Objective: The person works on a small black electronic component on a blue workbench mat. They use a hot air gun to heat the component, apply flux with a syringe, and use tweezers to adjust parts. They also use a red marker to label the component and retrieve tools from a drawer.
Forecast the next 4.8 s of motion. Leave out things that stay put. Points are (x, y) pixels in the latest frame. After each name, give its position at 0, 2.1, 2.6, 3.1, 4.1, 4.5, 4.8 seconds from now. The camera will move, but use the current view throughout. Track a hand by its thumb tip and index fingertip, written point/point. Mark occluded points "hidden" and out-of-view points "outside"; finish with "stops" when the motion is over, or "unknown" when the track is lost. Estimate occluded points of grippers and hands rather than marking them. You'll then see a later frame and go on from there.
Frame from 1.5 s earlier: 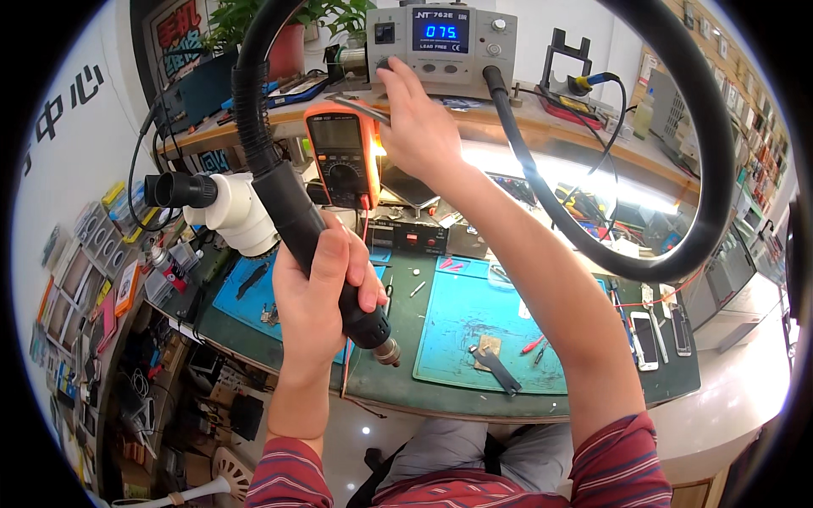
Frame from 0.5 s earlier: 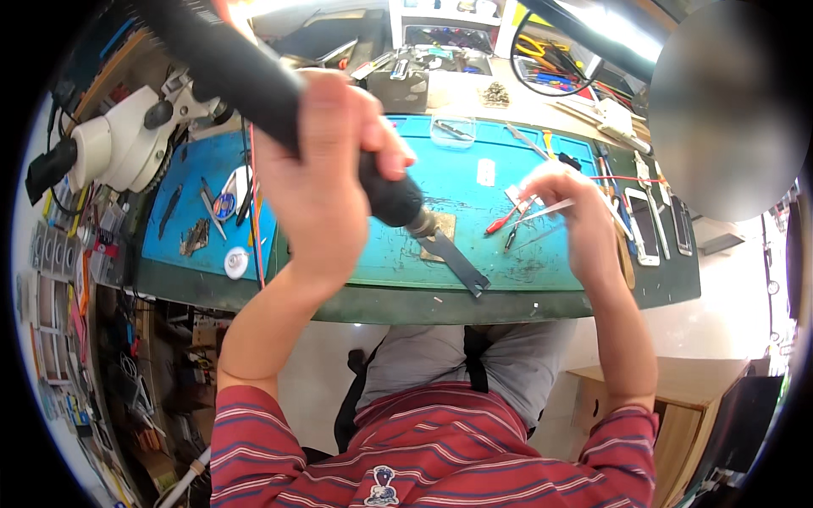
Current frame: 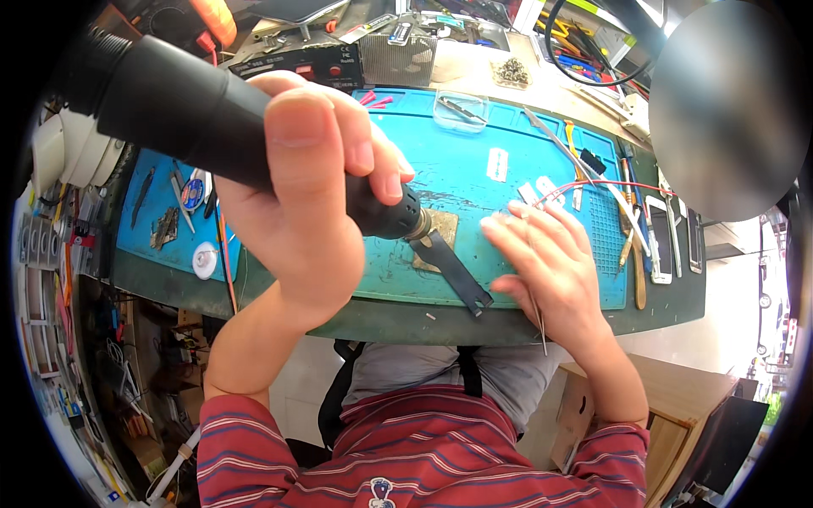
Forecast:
black hot air gun: (260, 146) hidden hidden (307, 116) (443, 87) (493, 70) (513, 71)
metal tweezers: (537, 315) (505, 287) (505, 289) (513, 285) (532, 277) (536, 274) (539, 275)
right hand: (494, 277)/(503, 220) (476, 280)/(476, 253) (477, 282)/(476, 256) (484, 273)/(485, 248) (500, 260)/(502, 237) (505, 247)/(507, 228) (505, 245)/(507, 229)

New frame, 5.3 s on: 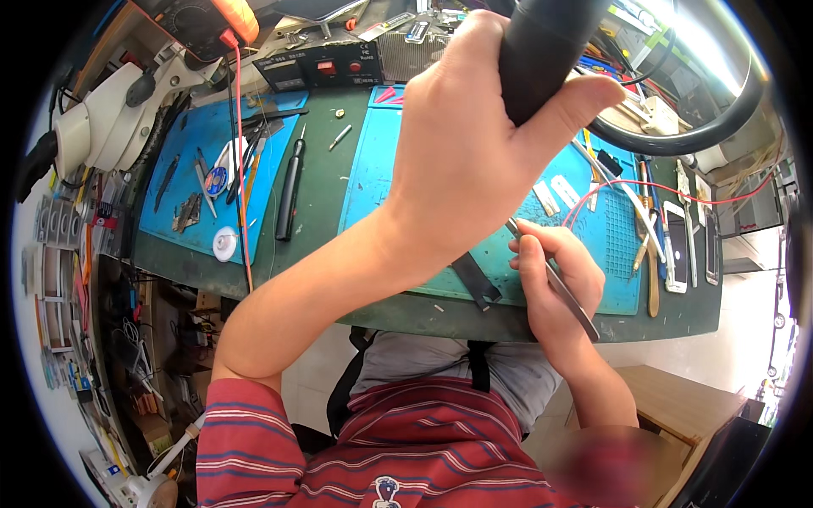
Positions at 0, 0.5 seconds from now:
black hot air gun: (536, 70) (474, 79)
left hand: (584, 48)/(558, 69) (549, 47)/(530, 75)

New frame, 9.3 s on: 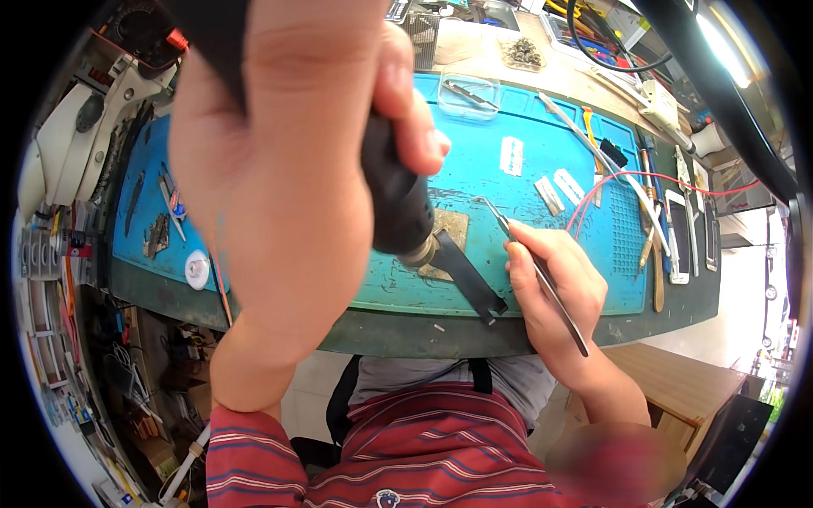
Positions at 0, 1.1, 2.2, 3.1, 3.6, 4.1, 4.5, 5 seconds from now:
metal tweezers: (540, 276) (604, 287) (615, 295) (615, 267) stops
right hand: (512, 253)/(514, 228) (592, 255)/(606, 239) (591, 275)/(614, 268) (645, 281)/(655, 258) (649, 292)/(660, 266) stops

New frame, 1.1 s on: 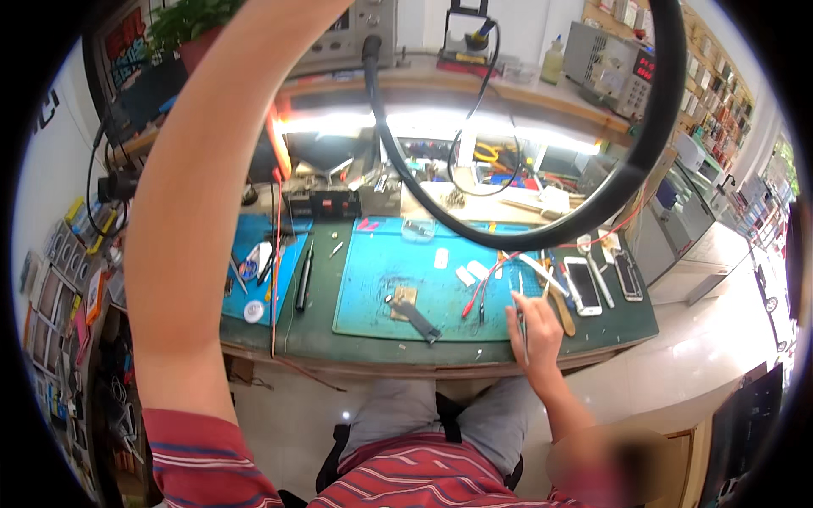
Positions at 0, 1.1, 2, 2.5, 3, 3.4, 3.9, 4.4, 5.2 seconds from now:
left hand: outside outside (389, 316)/(399, 288) (389, 324)/(398, 297) (389, 323)/(396, 301) (389, 324)/(395, 302) (389, 323)/(395, 302) (388, 323)/(394, 303) (382, 320)/(389, 299)
right hand: (513, 309)/(517, 295) (517, 323)/(528, 312) (560, 318)/(562, 301) (568, 326)/(571, 306) (567, 327)/(570, 308) (568, 328)/(570, 308) (566, 326)/(569, 307) (565, 327)/(567, 306) (558, 319)/(559, 301)

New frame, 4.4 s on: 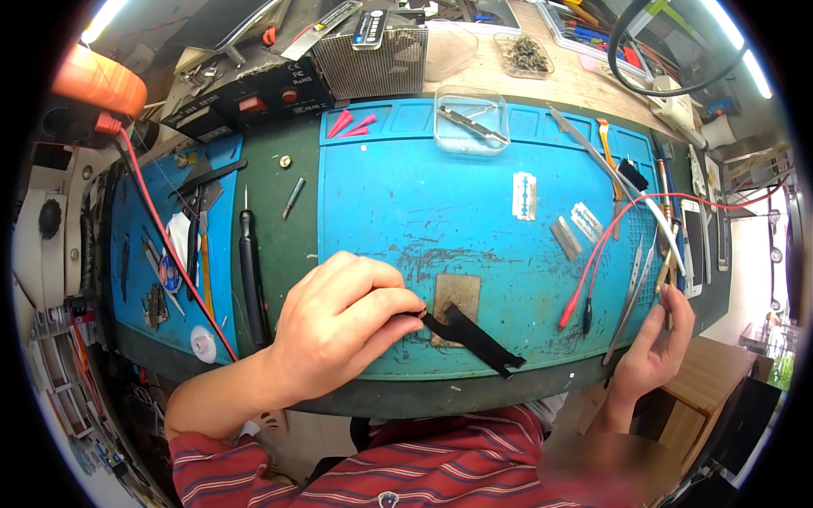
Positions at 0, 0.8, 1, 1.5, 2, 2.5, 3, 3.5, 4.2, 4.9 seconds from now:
small crumpled white cloth: (695, 170) (695, 170) (695, 170) (695, 170) (695, 170) (695, 170) (695, 170) (690, 165) (702, 293) (591, 367)
left hand: (405, 325)/(412, 305) (392, 321)/(400, 295) (392, 325)/(400, 294) (389, 322)/(398, 293) (397, 321)/(402, 296) (400, 319)/(404, 298) (394, 303)/(398, 281) (367, 295)/(380, 279) (430, 370)/(458, 373) (481, 415)/(466, 408)
right hand: (659, 312)/(671, 287) (658, 306)/(669, 285) (656, 306)/(669, 285) (656, 304)/(668, 286) (659, 306)/(670, 286) (660, 307)/(670, 287) (699, 282)/(706, 265) (686, 172)/(691, 174) (715, 268)/(712, 268) (682, 300)/(683, 282)

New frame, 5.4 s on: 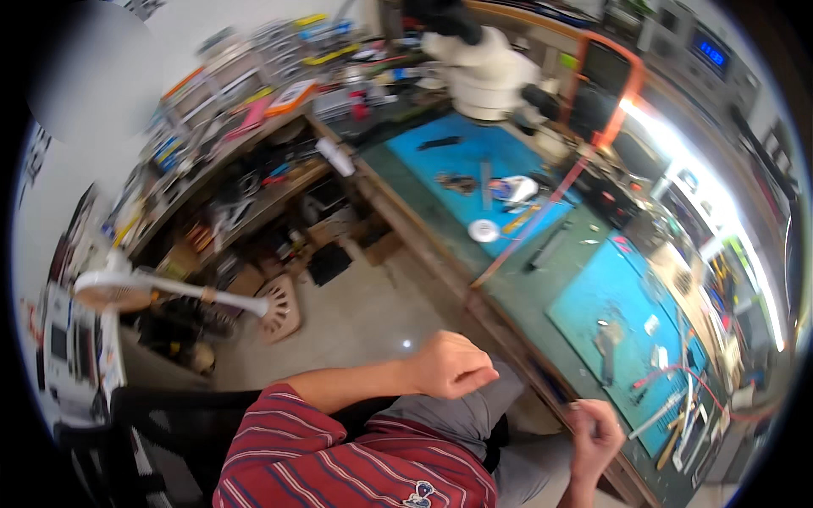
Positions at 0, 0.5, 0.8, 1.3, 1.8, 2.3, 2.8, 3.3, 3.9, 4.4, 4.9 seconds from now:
small crumpled white cloth: (574, 406) (356, 383) (307, 420) (208, 449) (179, 493) (192, 466) (291, 425) (476, 449) (512, 460) (536, 442) (641, 394)
small plastic needle-tip bottle: hidden hidden hidden hidden outside hidden (260, 429) (430, 429) (501, 438) (528, 413) (603, 288)
left hand: (492, 377)/(485, 375) (348, 387)/(352, 375) (309, 426)/(305, 425) (165, 487)/(154, 475) outside unknown
right hand: (578, 411)/(580, 407) (355, 386)/(350, 379) (311, 418)/(313, 414) (212, 458)/(206, 452) (185, 502)/(178, 497) (194, 474)/(189, 467) (291, 424)/(290, 414) (483, 440)/(478, 426) (522, 451)/(517, 436) (543, 431)/(535, 419) (634, 411)/(635, 398)

